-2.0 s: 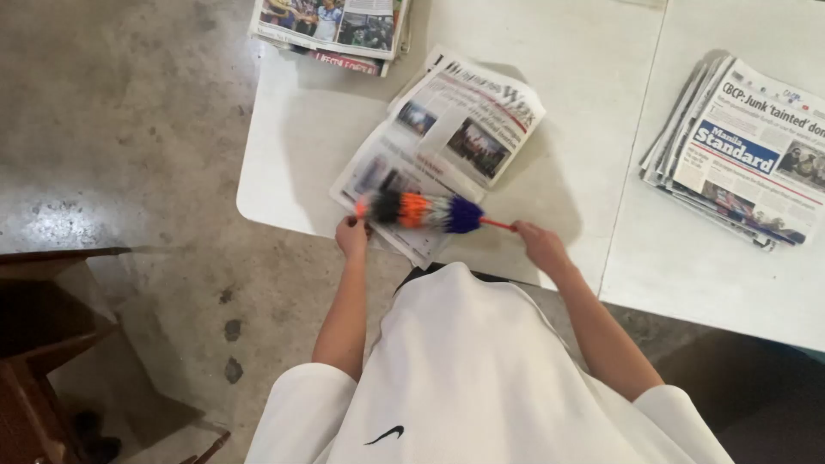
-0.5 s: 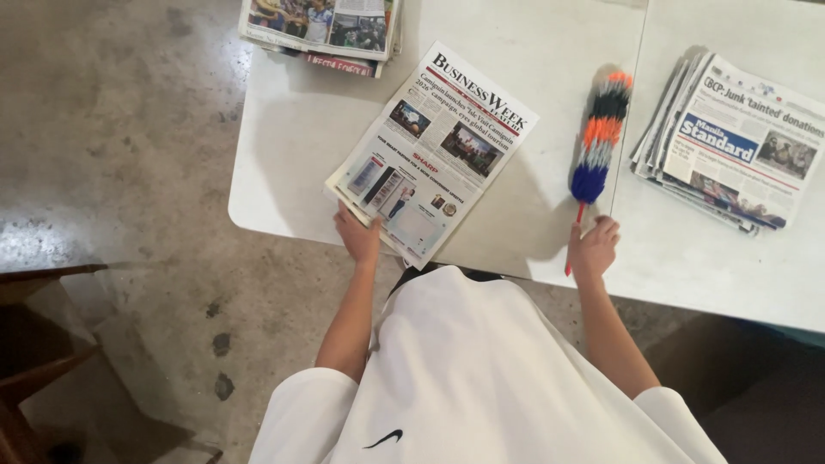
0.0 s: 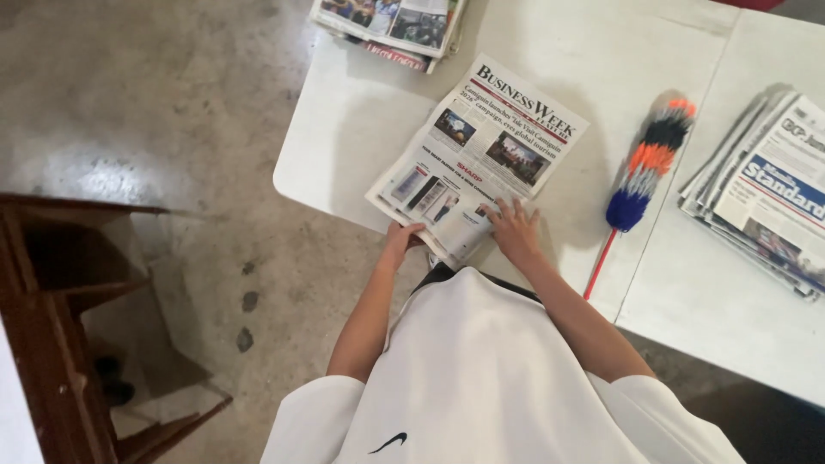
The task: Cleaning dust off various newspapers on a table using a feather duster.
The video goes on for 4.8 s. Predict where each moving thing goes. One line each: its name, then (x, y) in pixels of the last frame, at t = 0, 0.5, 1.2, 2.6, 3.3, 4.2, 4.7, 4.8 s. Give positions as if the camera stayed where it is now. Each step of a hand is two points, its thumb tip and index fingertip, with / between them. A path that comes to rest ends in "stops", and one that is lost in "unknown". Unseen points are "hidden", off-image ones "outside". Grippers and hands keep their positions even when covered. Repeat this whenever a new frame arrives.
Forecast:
BusinessWeek newspaper: (477, 162) (486, 173) (500, 177) (439, 98) (375, 2) outside stops
Manila Standard newspaper: (781, 191) (781, 191) (781, 191) (781, 191) (781, 191) (781, 191) (738, 177) (722, 179)
left hand: (428, 225)/(412, 214) (377, 219)/(377, 221) (414, 206)/(435, 206) (388, 100)/(387, 103) (341, 37)/(305, 29) (560, 147)/(567, 142) (645, 177)/(646, 179) (663, 171)/(649, 172)
right hand: (495, 235)/(485, 204) (499, 244)/(501, 224) (530, 227)/(527, 223) (494, 120)/(494, 115) (457, 77)/(461, 66) (712, 203)/(750, 182) (709, 199)/(699, 193) (698, 198)/(689, 191)

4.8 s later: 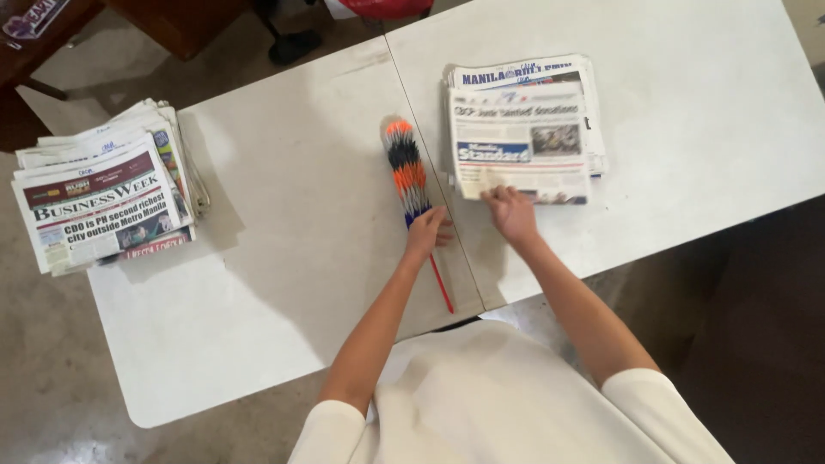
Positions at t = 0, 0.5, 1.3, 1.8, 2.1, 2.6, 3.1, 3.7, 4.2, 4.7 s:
multicolored feather duster: (415, 200) (415, 200) (327, 314) (382, 242) (364, 267) (390, 222) (421, 188) (312, 314) (318, 326) (397, 256)
Manila Standard newspaper: (520, 144) (445, 168) (357, 222) (352, 233) (351, 231) (348, 231) (374, 179) (355, 235) (370, 226) (381, 214)
left hand: (446, 208)/(443, 208) (382, 245)/(381, 237) (314, 318)/(301, 302) (311, 321)/(289, 303) (307, 324)/(286, 306) (312, 327)/(282, 309) (287, 282)/(289, 270) (300, 325)/(320, 317) (315, 313)/(324, 313) (322, 300)/(322, 295)
right hand: (493, 201)/(484, 198) (461, 263)/(469, 241) (409, 322)/(406, 318) (442, 296)/(438, 281) (437, 303)/(430, 292) (433, 278)/(434, 278) (450, 260)/(442, 261) (417, 315)/(416, 311) (426, 312)/(426, 308) (436, 290)/(434, 264)

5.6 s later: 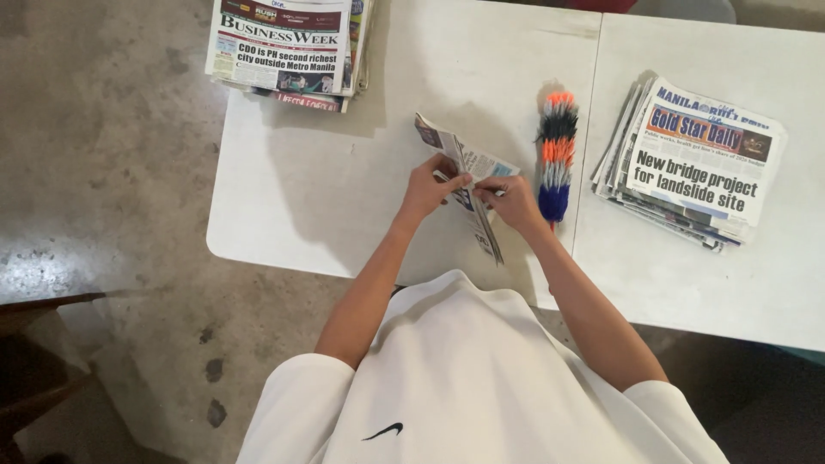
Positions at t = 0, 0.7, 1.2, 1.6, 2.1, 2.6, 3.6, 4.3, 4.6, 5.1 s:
multicolored feather duster: (556, 175) (556, 175) (556, 175) (556, 175) (556, 175) (556, 175) (518, 116) (558, 82) (500, 194) (572, 155)
Manila Standard newspaper: (469, 178) (471, 177) (482, 123) (506, 43) (500, 142) (486, 134) (485, 144) (491, 144) stops
left hand: (469, 178)/(452, 176) (445, 150)/(450, 150) (409, 73)/(415, 75) (450, 13)/outside (437, 154)/(408, 150) (453, 242)/(455, 208) (434, 239)/(438, 224) (435, 242)/(440, 223) (429, 235)/(432, 213) (429, 226)/(407, 193)
right hand: (480, 192)/(477, 188) (495, 169)/(493, 166) (551, 97)/(548, 97) (581, 100)/(586, 87) (459, 216)/(449, 199) (551, 239)/(580, 222) (553, 202)/(550, 201) (562, 174)/(557, 171) (585, 249)/(582, 244) (594, 243)/(596, 242)

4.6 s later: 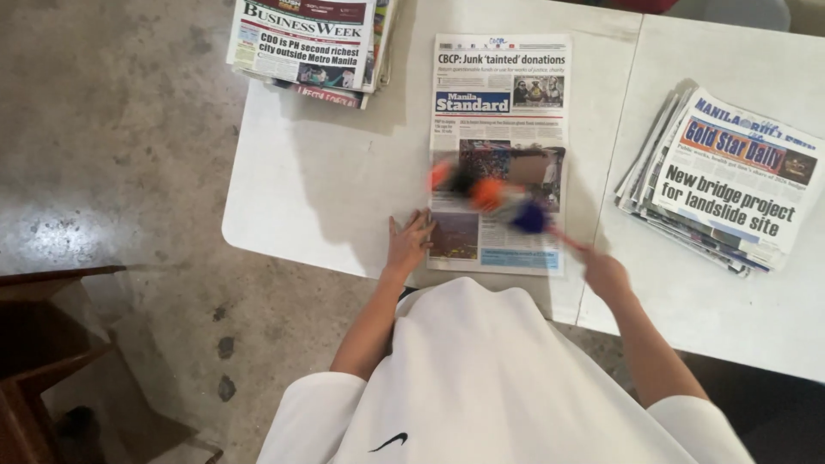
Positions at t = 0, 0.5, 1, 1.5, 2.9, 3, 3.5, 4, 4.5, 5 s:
multicolored feather duster: (508, 206) (589, 175) (645, 163) (645, 195) (588, 168) (558, 174) (532, 173) (607, 187) (673, 256) (794, 283)
Manila Standard newspaper: (498, 155) (500, 150) (500, 150) (493, 154) (492, 163) (475, 160) (457, 145) (474, 155) (550, 179) (536, 167)
left hand: (432, 245)/(436, 222) (433, 236)/(411, 201) (439, 235)/(441, 208) (509, 269)/(521, 244) (398, 210)/(407, 194) (367, 211)/(379, 195) (324, 208)/(324, 208) (351, 184)/(348, 181) (554, 262)/(546, 254) (545, 231)/(543, 228)
right hand: (592, 267)/(589, 262) (602, 263)/(604, 262) (624, 247)/(615, 249) (617, 273)/(602, 280) (532, 246)/(560, 240) (530, 255)/(562, 239) (538, 259)/(569, 247) (553, 267)/(584, 271) (565, 305)/(565, 311) (602, 304)/(604, 314)

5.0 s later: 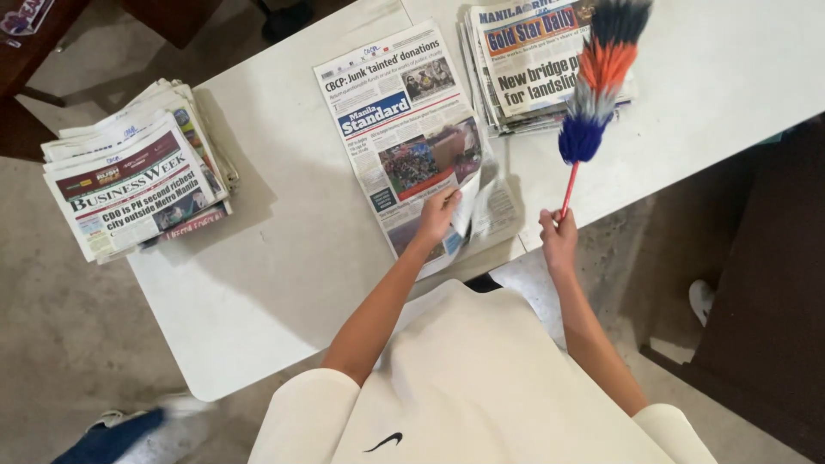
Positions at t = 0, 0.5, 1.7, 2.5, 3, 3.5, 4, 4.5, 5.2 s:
multicolored feather duster: (594, 103) (495, 108) (339, 156) (377, 95) (397, 210) (459, 180) (567, 130) (556, 132) (446, 116)
Manila Standard newspaper: (415, 148) (411, 149) (351, 175) (348, 179) (354, 184) (338, 179) (348, 179) (356, 177) (350, 197)
left hand: (459, 191)/(459, 189) (393, 205)/(396, 195) (306, 325)/(306, 325) (298, 328)/(301, 325) (293, 323)/(295, 322) (342, 250)/(326, 237) (485, 239)/(483, 218) (480, 224)/(479, 213) (342, 276)/(341, 271)
right hand: (547, 212)/(555, 218) (480, 209)/(492, 209) (416, 178)/(424, 177) (431, 156)/(431, 157) (487, 216)/(483, 209) (535, 222)/(538, 226) (589, 220)/(582, 236) (588, 221)/(581, 239) (486, 207)/(487, 217)

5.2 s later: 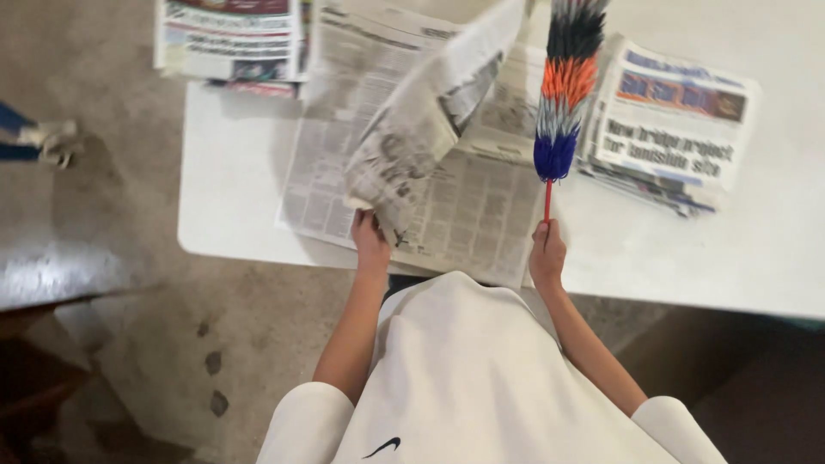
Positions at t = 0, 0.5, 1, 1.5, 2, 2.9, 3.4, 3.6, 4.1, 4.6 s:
multicolored feather duster: (561, 119) (432, 140) (427, 115) (371, 117) (391, 89) (503, 109) (514, 135) (533, 134) (594, 120) (498, 135)
Manila Standard newspaper: (419, 142) (395, 143) (402, 147) (397, 139) (401, 139) (393, 138) (402, 130) (399, 122) (400, 124) (410, 137)
left hand: (371, 209)/(372, 203) (265, 251)/(283, 232) (283, 232)/(284, 233) (284, 228)/(284, 231) (284, 228)/(286, 231) (293, 224)/(251, 218) (451, 253)/(460, 229) (460, 239)/(471, 221) (429, 203)/(437, 197) (315, 219)/(324, 209)
right hand: (544, 224)/(537, 233) (469, 214)/(473, 220) (463, 195)/(464, 186) (443, 167)/(445, 163) (449, 167)/(450, 160) (510, 197)/(512, 208) (538, 220)/(542, 225) (550, 226)/(543, 240) (559, 222)/(543, 234) (485, 230)/(501, 229)

